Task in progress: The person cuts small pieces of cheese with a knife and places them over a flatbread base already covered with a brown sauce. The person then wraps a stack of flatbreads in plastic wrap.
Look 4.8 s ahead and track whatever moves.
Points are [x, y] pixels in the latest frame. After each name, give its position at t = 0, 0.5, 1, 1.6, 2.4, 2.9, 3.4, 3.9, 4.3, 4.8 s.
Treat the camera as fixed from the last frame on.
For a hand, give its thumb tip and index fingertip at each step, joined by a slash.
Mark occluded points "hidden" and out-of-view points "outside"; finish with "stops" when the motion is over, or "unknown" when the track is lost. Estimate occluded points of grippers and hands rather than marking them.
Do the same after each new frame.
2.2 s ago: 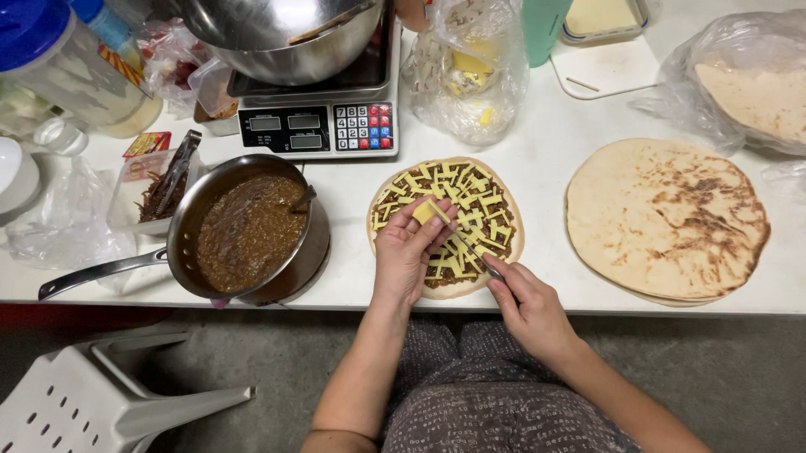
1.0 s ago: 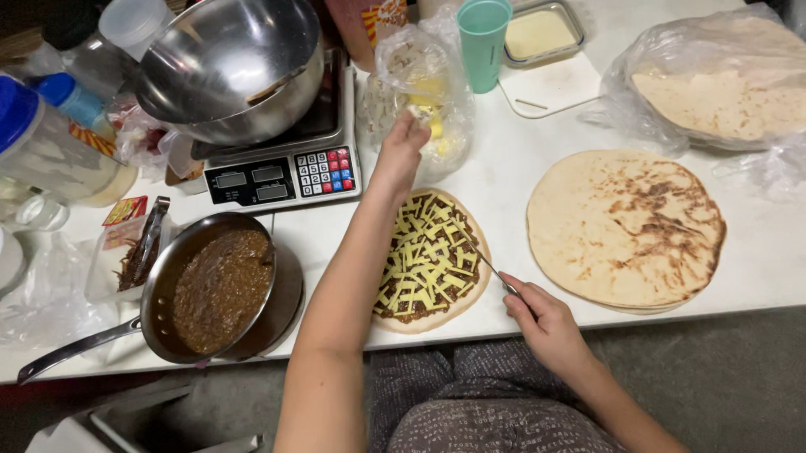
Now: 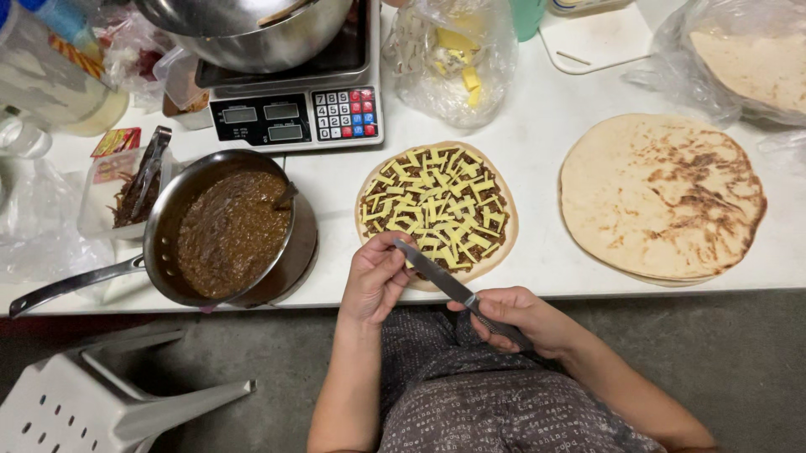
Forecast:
kitchen knife: [463, 297] [481, 264] [469, 260] [476, 267] [540, 248] [487, 252] [487, 250] [485, 250] [495, 246] [532, 237]
thin cheese slice: hidden [413, 224] [421, 218] [427, 215] hidden hidden [438, 201] [442, 206] [453, 205] hidden
left hand: [399, 252]/[404, 240] [408, 225]/[413, 213] [419, 223]/[417, 207] [425, 224]/[425, 204] [461, 192]/[460, 178] [442, 208]/[444, 190] [439, 209]/[439, 193] [437, 209]/[439, 194] [447, 208]/[449, 195] [469, 215]/[472, 208]
right hand: [483, 302]/[454, 309] [492, 280]/[479, 274] [478, 279]/[473, 253] [487, 282]/[470, 274] [553, 262]/[524, 254] [500, 275]/[490, 254] [497, 273]/[490, 248] [494, 273]/[488, 248] [502, 266]/[502, 239] [534, 258]/[534, 233]

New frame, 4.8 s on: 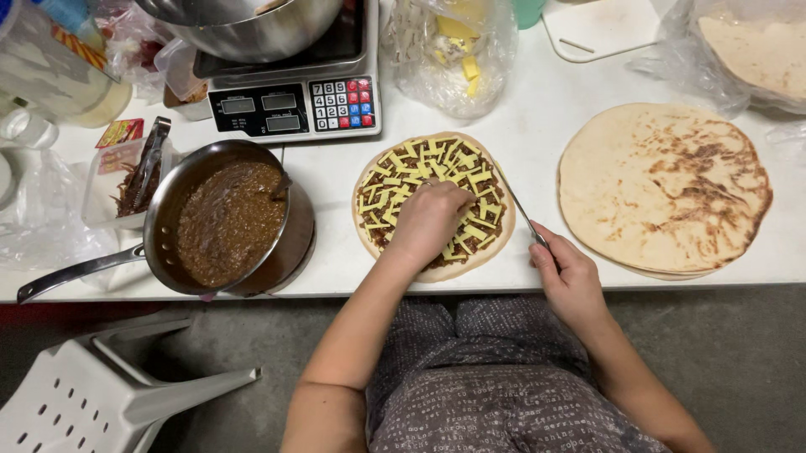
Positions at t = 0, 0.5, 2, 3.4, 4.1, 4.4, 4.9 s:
kitchen knife: [531, 228] [519, 229] [556, 206] [537, 217] [532, 208] [491, 223] [493, 232]
small block of cheese: [470, 68] [470, 68] [470, 68] [458, 42] [441, 114] [442, 167] [442, 175]
left hand: [468, 206]/[471, 198] [458, 186]/[461, 162] [393, 215]/[405, 197] [476, 60]/[462, 53] [439, 123]/[440, 105] [441, 175]/[446, 152] [447, 181]/[441, 158]
right hand: [533, 249]/[534, 224] [531, 253]/[512, 239] [567, 221]/[540, 213] [536, 241]/[521, 218] [533, 232]/[519, 213] [501, 247]/[491, 231] [497, 252]/[493, 227]

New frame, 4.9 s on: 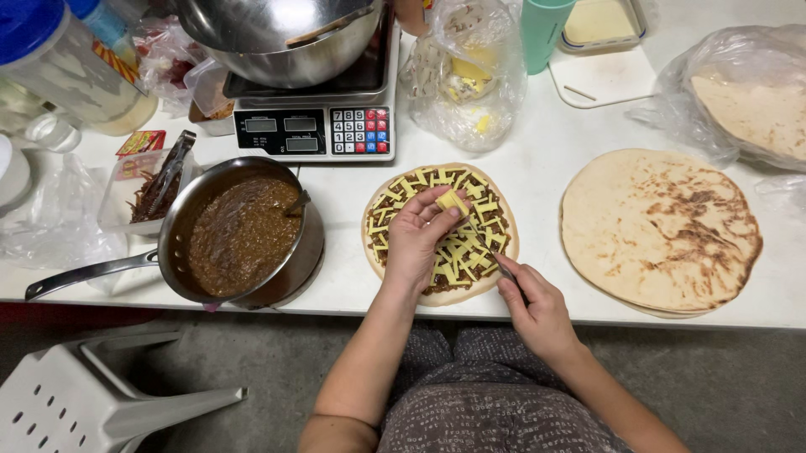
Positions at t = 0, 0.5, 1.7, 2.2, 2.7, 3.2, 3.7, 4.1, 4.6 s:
kitchen knife: [496, 262] [498, 259] [520, 259] [448, 314] [452, 319] [474, 304] [465, 282] [466, 278] [468, 290]
small block of cheese: [451, 203] [450, 202] hidden [476, 106] stops
thin cheese slice: hidden hidden hidden hidden hidden [403, 265] [414, 240] [420, 241] hidden
left hand: [455, 209]/[450, 187] [456, 208]/[452, 188] [468, 136]/[474, 115] [385, 272]/[393, 254] [388, 279]/[393, 268] [396, 259]/[403, 251] [410, 244]/[410, 230] [417, 245]/[416, 232] [425, 248]/[428, 232]
right hand: [499, 282]/[496, 256] [502, 278]/[500, 251] [529, 285]/[519, 265] [469, 322]/[441, 333] [474, 324]/[448, 335] [497, 310]/[470, 318] [474, 300]/[467, 274] [474, 296]/[468, 268] [486, 303]/[465, 308]

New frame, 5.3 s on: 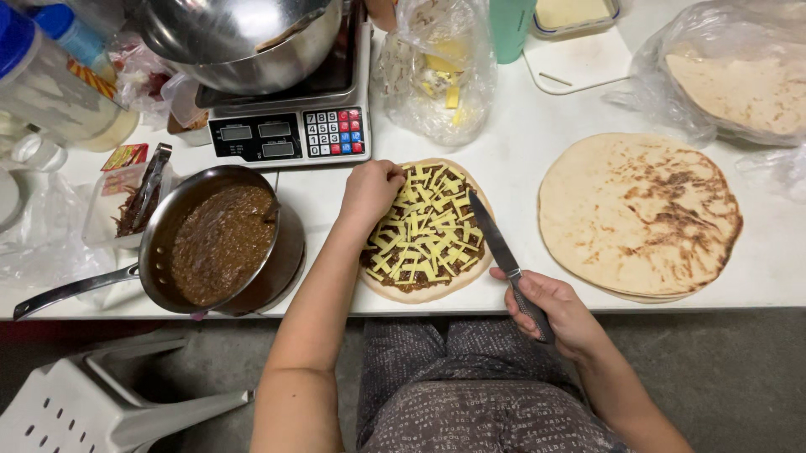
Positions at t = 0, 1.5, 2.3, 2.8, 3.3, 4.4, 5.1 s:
kitchen knife: [509, 264] [500, 262] [465, 269] [460, 269] [460, 266] [462, 265] [507, 243]
left hand: [402, 179]/[401, 174] [392, 208]/[399, 192] [407, 226]/[411, 207] [406, 225]/[411, 206] [411, 226]/[412, 208] [410, 226]/[416, 207] [373, 211]/[370, 199]
right hand: [524, 279]/[495, 275] [513, 281]/[491, 271] [473, 288]/[467, 264] [468, 287]/[461, 262] [468, 284]/[462, 258] [469, 282]/[464, 255] [511, 260]/[504, 240]

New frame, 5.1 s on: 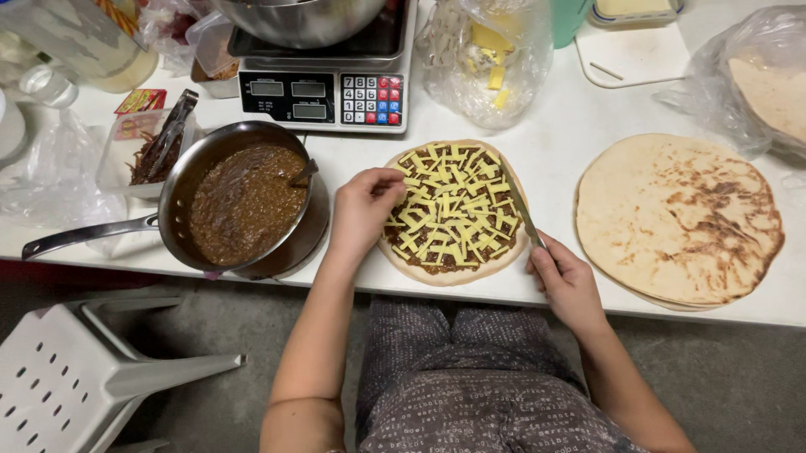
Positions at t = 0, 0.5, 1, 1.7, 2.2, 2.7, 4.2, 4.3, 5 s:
kitchen knife: [533, 235] [538, 230] [541, 231] [497, 272] [518, 260] [536, 250] [620, 77] [619, 82] [622, 87]
left hand: [402, 187]/[400, 174] [421, 182]/[425, 170] [425, 233]/[425, 221] [443, 221]/[454, 203] [453, 245]/[453, 236] [449, 244]/[447, 237] [368, 229]/[371, 218] [367, 229]/[370, 219] [357, 232]/[358, 222]
right hand: [536, 253]/[530, 232] [543, 250]/[531, 232] [544, 249]/[531, 232] [518, 287]/[487, 284] [533, 277]/[504, 272] [552, 267]/[523, 260] [607, 64]/[612, 59] [605, 66]/[612, 62] [610, 280]/[623, 224]

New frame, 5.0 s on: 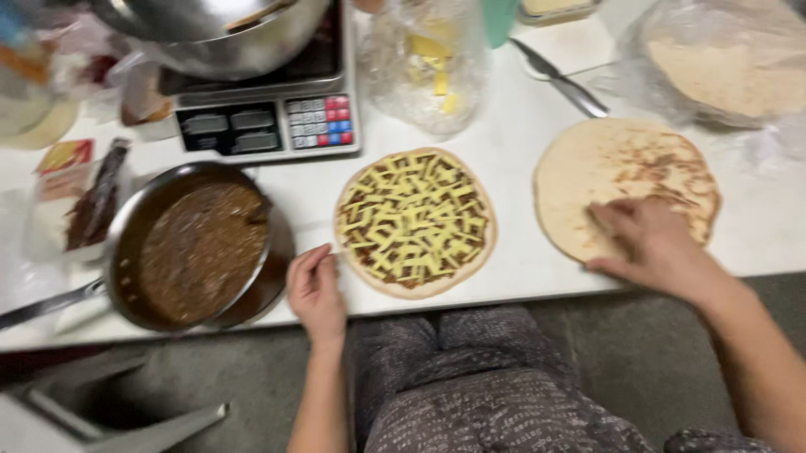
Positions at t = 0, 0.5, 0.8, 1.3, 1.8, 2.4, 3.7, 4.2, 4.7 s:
clear plastic wrap sheet: hidden hidden hidden hidden hidden hidden [711, 39] [639, 184] [653, 148]
flatbreads in a clear plastic bag: [723, 60] [723, 60] [723, 60] [762, 47] [750, 46] [754, 51] [745, 51] stops
left hand: [328, 258]/[327, 248] [320, 260]/[321, 249] [322, 255]/[324, 243] [321, 267]/[322, 255] [332, 258]/[332, 246] [372, 239]/[374, 228] [544, 188]/[563, 182] [617, 151]/[596, 124] [568, 108]/[588, 126]
right hand: [580, 263]/[582, 207] [590, 278]/[594, 234] [687, 172]/[690, 161] [678, 87]/[688, 76] [696, 80]/[708, 75] [706, 82]/[722, 56] [718, 34]/[730, 40] [726, 153]/[725, 146] [740, 147]/[687, 132]

